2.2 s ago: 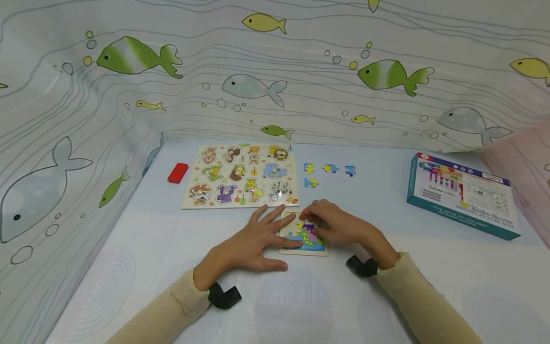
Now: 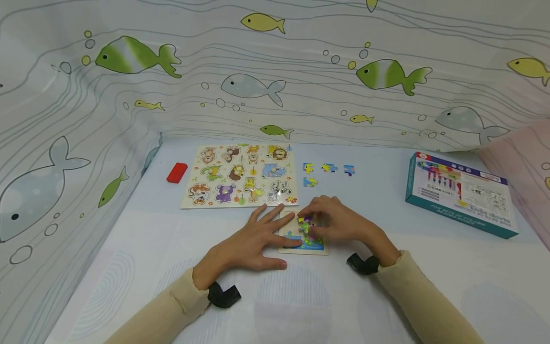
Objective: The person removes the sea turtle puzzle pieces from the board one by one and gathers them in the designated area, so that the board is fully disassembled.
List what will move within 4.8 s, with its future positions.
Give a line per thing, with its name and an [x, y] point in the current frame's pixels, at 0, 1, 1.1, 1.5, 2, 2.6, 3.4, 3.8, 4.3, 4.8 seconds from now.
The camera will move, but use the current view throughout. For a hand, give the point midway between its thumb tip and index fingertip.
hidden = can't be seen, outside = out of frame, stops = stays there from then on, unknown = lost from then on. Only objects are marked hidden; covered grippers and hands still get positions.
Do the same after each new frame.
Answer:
yellow, green and purple jigsaw piece: [305, 226] [327, 203] [328, 202] [330, 192] [330, 186] stops
right hand: [299, 225] [323, 204] [325, 203] [326, 193] [324, 187] [323, 185] [323, 184] [323, 192] [312, 226] [309, 233]

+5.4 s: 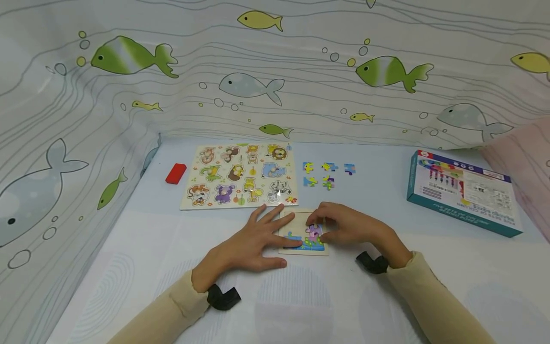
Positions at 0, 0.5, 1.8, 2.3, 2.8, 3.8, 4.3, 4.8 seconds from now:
purple and pink jigsaw piece: [315, 230] [314, 229] [342, 195] [349, 192] [349, 185] stops
right hand: [309, 234] [309, 233] [338, 199] [347, 195] [345, 187] stops

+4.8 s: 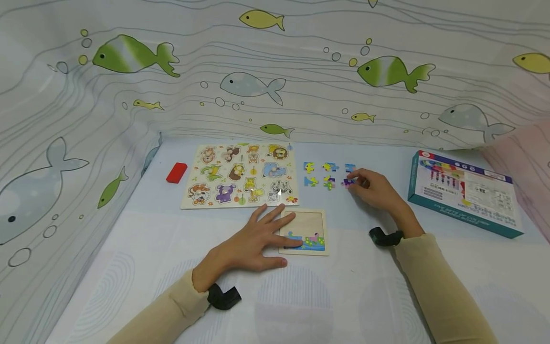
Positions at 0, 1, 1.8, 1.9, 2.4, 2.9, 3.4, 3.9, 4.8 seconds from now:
left hand: [289, 254] [287, 249] [284, 240] stops
right hand: [345, 183] [318, 203] [293, 238] [291, 240] [289, 240] [290, 239] [289, 239] [289, 239] [285, 239]

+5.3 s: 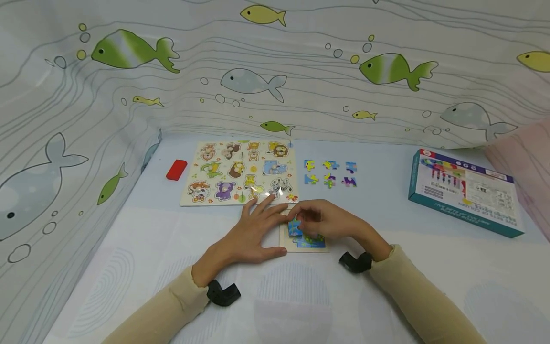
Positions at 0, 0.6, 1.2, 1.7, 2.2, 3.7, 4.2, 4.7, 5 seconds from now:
blue corner jigsaw piece: [295, 228] [314, 198] [315, 198] [313, 195] stops
right hand: [290, 224] [309, 195] [311, 199] [310, 198] [309, 198] [299, 239] [299, 241] [302, 241] [304, 243]

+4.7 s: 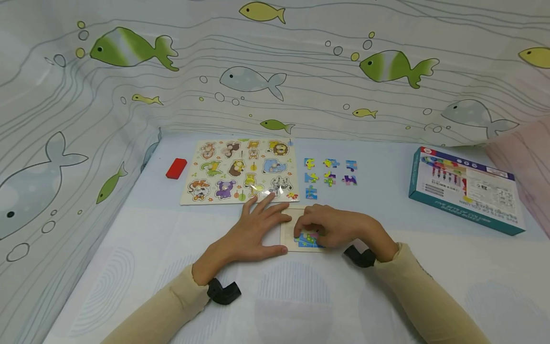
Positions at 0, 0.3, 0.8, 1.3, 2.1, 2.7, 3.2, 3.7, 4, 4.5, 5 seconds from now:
blue and green jigsaw piece: [304, 240] [305, 240] [303, 239] [305, 241] [328, 192] [330, 195] [330, 195] [329, 194] [328, 194] [329, 193] [325, 193]
right hand: [303, 239] [304, 241] [300, 239] [300, 242] [323, 191] [326, 197] [327, 197] [327, 197] [327, 197] [327, 197] [316, 219]

